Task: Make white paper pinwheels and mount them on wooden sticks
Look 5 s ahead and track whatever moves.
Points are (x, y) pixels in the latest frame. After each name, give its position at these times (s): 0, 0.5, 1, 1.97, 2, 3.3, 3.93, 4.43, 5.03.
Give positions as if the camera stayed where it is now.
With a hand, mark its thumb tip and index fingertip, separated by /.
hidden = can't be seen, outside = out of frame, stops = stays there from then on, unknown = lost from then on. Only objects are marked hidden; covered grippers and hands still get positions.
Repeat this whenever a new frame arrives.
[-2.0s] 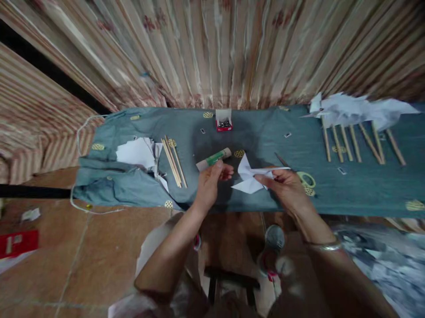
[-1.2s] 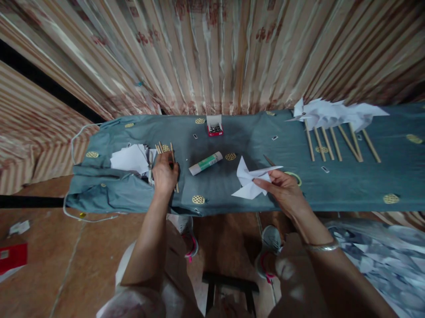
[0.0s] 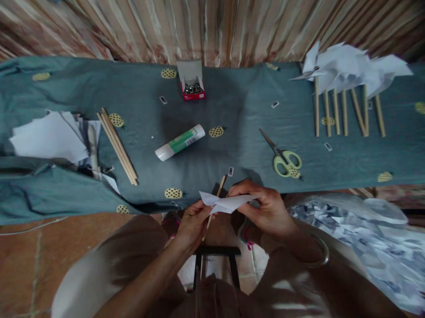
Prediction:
white paper pinwheel: (224, 203) (224, 192) (223, 191) (223, 189) (223, 189) (223, 186) (222, 179) stops
wooden stick: (213, 208) (215, 208) (216, 206) (216, 204) (217, 204) (216, 207) (218, 221) (222, 227) (223, 230)
left hand: (219, 205)/(216, 204) (222, 204)/(218, 200) (222, 202)/(220, 201) (224, 201)/(219, 199) (224, 201)/(220, 199) (225, 202)/(220, 199) (227, 208)/(222, 205) (229, 215)/(224, 208) (232, 216)/(224, 209)
right hand: (233, 200)/(229, 200) (233, 191)/(227, 190) (232, 189)/(224, 188) (233, 190)/(227, 186) (233, 190)/(227, 186) (235, 186)/(228, 183) (226, 179)/(224, 175) (224, 179)/(226, 178) (222, 178)/(228, 178)

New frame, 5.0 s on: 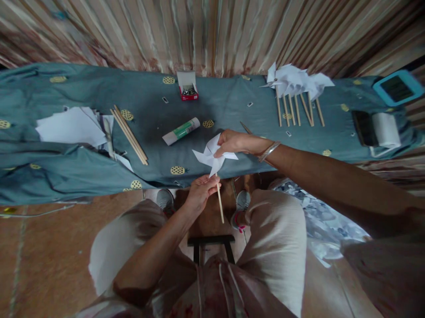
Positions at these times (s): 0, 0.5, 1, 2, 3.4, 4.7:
white paper pinwheel: (214, 155) (214, 155) (215, 154) (220, 153) (231, 117) (233, 109)
wooden stick: (218, 191) (220, 190) (220, 191) (223, 192) (228, 155) (226, 145)
left hand: (224, 177)/(218, 179) (224, 178)/(218, 179) (225, 179)/(218, 179) (230, 179)/(223, 178) (237, 144)/(228, 146) (233, 142)/(226, 142)

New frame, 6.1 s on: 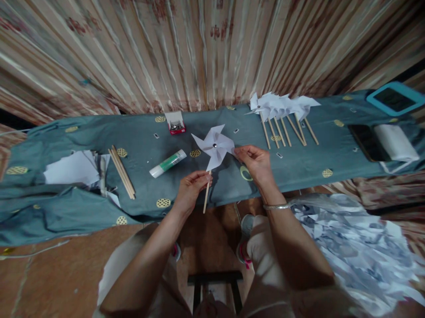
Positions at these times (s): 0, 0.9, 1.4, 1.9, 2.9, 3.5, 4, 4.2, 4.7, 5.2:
right hand: (234, 150)/(235, 153) (225, 158)/(228, 164) (216, 164)/(220, 169) (209, 167)/(214, 172) (238, 146)/(237, 150) (230, 152)/(232, 156) (226, 156)/(229, 160) (224, 158)/(228, 162) (218, 161)/(222, 166) (212, 164)/(218, 169)

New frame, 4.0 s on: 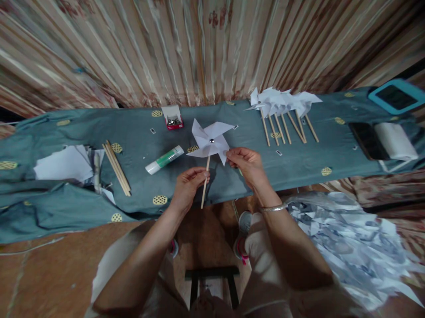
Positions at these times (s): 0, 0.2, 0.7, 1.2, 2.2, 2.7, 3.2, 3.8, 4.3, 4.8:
white paper pinwheel: (212, 141) (211, 141) (211, 140) (212, 140) (215, 141) (227, 150) (226, 150) (222, 152) stops
right hand: (225, 153)/(228, 157) (222, 154)/(226, 159) (216, 158)/(220, 163) (210, 161)/(216, 166) (245, 141)/(245, 145) (242, 139)/(234, 149) (232, 149)/(231, 145) (228, 151)/(226, 158) (230, 148)/(226, 158) (240, 145)/(228, 153)

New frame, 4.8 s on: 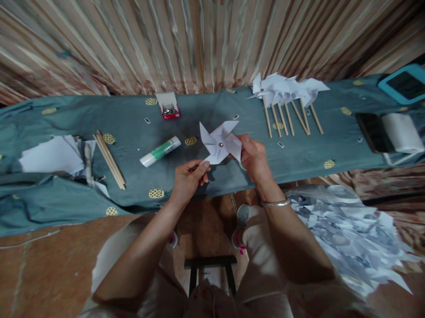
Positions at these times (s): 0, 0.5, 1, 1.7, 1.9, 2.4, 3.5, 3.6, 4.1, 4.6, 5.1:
wooden stick: (206, 166) (206, 166) (207, 165) (207, 162) (207, 162) (207, 162) (211, 161) (211, 160) (209, 161) (208, 158) (207, 153)
left hand: (212, 161)/(211, 169) (214, 162)/(211, 169) (214, 161)/(212, 168) (213, 159)/(212, 168) (213, 159)/(212, 167) (214, 159)/(212, 167) (215, 160)/(215, 161) (216, 159)/(215, 161) (215, 159)/(215, 165) (209, 159)/(211, 165) (205, 158)/(211, 157)
right hand: (241, 135)/(227, 145) (232, 137)/(229, 148) (228, 142)/(228, 144) (233, 134)/(231, 145) (232, 135)/(232, 148) (222, 144)/(225, 146) (223, 139)/(226, 142) (223, 140)/(226, 143) (220, 141)/(224, 145) (221, 139)/(226, 143) (222, 138)/(225, 139)

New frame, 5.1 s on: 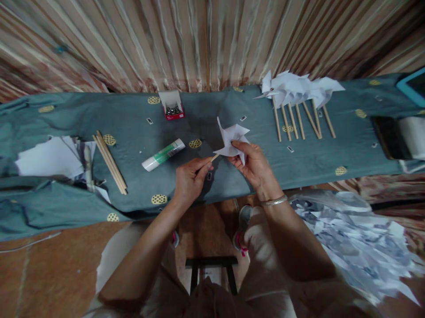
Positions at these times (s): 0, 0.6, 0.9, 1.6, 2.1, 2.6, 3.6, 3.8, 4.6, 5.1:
white paper pinwheel: (231, 142) (225, 148) (215, 153) (209, 155) (209, 157) (206, 159) stops
wooden stick: (214, 158) (208, 157) (203, 176) (203, 178) (203, 180) (201, 184) stops
left hand: (212, 164)/(217, 162) (208, 156)/(211, 153) (207, 150)/(211, 153) (215, 161)/(211, 157) (215, 163)/(210, 160) (215, 163)/(212, 162) (215, 164)/(213, 165) stops
right hand: (231, 143)/(233, 144) (225, 151)/(226, 148) (216, 157)/(216, 153) (211, 161)/(213, 159) (215, 159)/(216, 154) (219, 164)/(214, 160) (213, 167)/(212, 165) (213, 167)/(213, 166) (215, 164)/(215, 166) (213, 166)/(214, 167)

